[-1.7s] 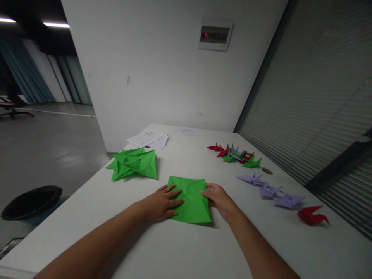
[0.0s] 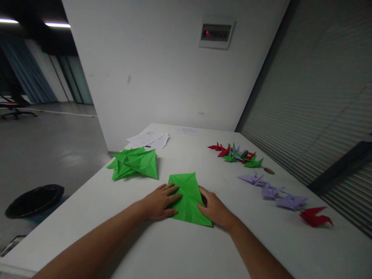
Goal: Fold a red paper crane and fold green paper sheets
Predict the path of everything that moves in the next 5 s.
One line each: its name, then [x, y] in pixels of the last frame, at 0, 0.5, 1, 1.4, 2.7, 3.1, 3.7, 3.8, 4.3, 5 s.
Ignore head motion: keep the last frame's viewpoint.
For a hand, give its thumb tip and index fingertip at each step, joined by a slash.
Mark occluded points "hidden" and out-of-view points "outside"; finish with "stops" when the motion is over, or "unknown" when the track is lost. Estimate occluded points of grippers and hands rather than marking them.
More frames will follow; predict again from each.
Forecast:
green square origami paper sheet: [187, 199] [180, 202] [174, 202] [177, 202] [179, 205] [179, 206] [178, 205] [177, 205] [177, 203] [190, 197]
left hand: [176, 215]/[183, 195] [177, 215]/[183, 202] [160, 185]/[167, 186] [179, 211]/[186, 197] [173, 214]/[176, 188] [171, 207]/[174, 185] [171, 198]/[170, 179] [170, 191]/[170, 177] [163, 191]/[166, 193] [173, 209]/[179, 201]
right hand: [199, 206]/[190, 187] [189, 222]/[179, 197] [183, 233]/[177, 203] [181, 235]/[174, 206] unknown

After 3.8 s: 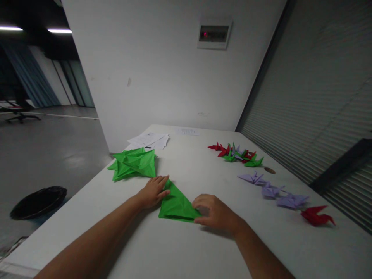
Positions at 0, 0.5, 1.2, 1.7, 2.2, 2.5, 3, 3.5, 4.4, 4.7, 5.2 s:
green square origami paper sheet: [176, 205] [176, 203] [189, 197] [189, 197] [187, 196] [185, 190] [189, 195] [189, 193] [184, 196] [183, 197] [175, 199]
left hand: [169, 191]/[169, 177] [162, 191]/[165, 193] [173, 209]/[178, 200] [171, 207]/[177, 201] [168, 194]/[174, 194] [177, 205]/[181, 201] [174, 209]/[182, 203] [175, 210]/[183, 204] [174, 214]/[184, 198] [174, 218]/[183, 193] [168, 195]/[170, 190]
right hand: [194, 224]/[193, 212] [188, 209]/[184, 196] [200, 192]/[200, 186] [206, 197]/[208, 187] [199, 202]/[195, 194] [192, 209]/[191, 199] [203, 190]/[205, 181] [202, 189]/[203, 178] [195, 205]/[188, 191] [198, 208]/[186, 194] [199, 215]/[181, 206]

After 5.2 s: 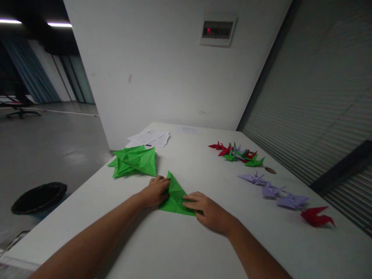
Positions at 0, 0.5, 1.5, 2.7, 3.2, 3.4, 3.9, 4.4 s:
green square origami paper sheet: [176, 197] [177, 198] [174, 199] [175, 206] [176, 196] stops
left hand: [168, 194]/[171, 189] [173, 196]/[180, 197] [165, 187]/[172, 179] [159, 182]/[162, 185] [181, 211]/[188, 197] [177, 206]/[182, 193] [173, 197]/[172, 180] [171, 197]/[169, 178]
right hand: [199, 213]/[181, 205] [189, 222]/[179, 213] [193, 229]/[181, 211] [197, 232]/[187, 221] [191, 234]/[179, 212] [192, 235]/[180, 210] [200, 240]/[185, 211] unknown

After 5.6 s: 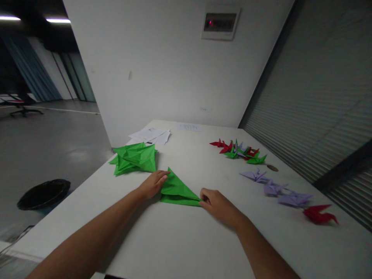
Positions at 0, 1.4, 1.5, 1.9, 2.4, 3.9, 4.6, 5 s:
green square origami paper sheet: [177, 191] [182, 189] [181, 190] [174, 189] [175, 190] [175, 191] [175, 189] [187, 187]
left hand: [167, 176]/[171, 174] [164, 190]/[173, 189] [164, 191]/[173, 190] [157, 176]/[164, 179] [175, 196]/[179, 185] [166, 175]/[167, 168] [167, 177]/[170, 173] [169, 192]/[174, 192]
right hand: [202, 204]/[205, 204] [203, 201]/[195, 192] [201, 202]/[190, 189] [190, 214]/[182, 199] [187, 228]/[180, 199] [198, 213]/[192, 200] [189, 198]/[186, 195] [196, 193]/[200, 184]

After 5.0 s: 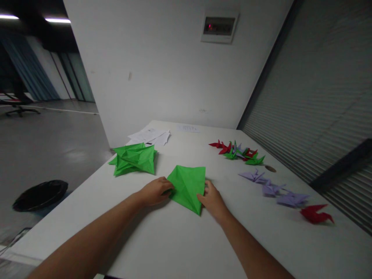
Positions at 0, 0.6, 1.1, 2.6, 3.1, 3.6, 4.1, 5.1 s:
green square origami paper sheet: [187, 188] [189, 196] [189, 196] [183, 180] [186, 188] [186, 189] [187, 199] [188, 198]
left hand: [169, 193]/[175, 193] [171, 197]/[176, 199] [169, 197]/[175, 199] [170, 185]/[171, 188] [174, 188]/[175, 188] [172, 181]/[168, 186] [166, 182]/[164, 186] [172, 205]/[178, 193]
right hand: [196, 194]/[199, 184] [205, 188]/[209, 185] [206, 193]/[208, 190] [205, 186]/[204, 180] [201, 187]/[200, 189] [202, 188]/[208, 194] [204, 197]/[206, 201] [205, 193]/[206, 199]

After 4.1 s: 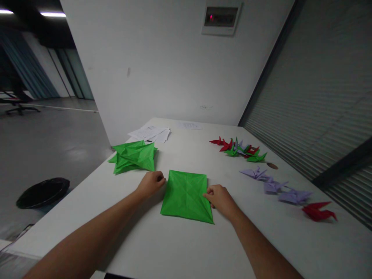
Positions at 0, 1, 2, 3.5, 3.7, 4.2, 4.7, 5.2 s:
left hand: [165, 180]/[164, 183] [172, 202]/[178, 191] [173, 202]/[177, 191] [172, 200]/[176, 194] [165, 188]/[170, 186] [179, 208]/[186, 190] [178, 217]/[182, 187] [176, 221]/[184, 190]
right hand: [204, 194]/[207, 199] [205, 190]/[206, 196] [204, 188]/[205, 185] [188, 211]/[182, 194] [188, 213]/[182, 197] [188, 214]/[181, 198] [188, 217]/[182, 195] [184, 206]/[185, 183]

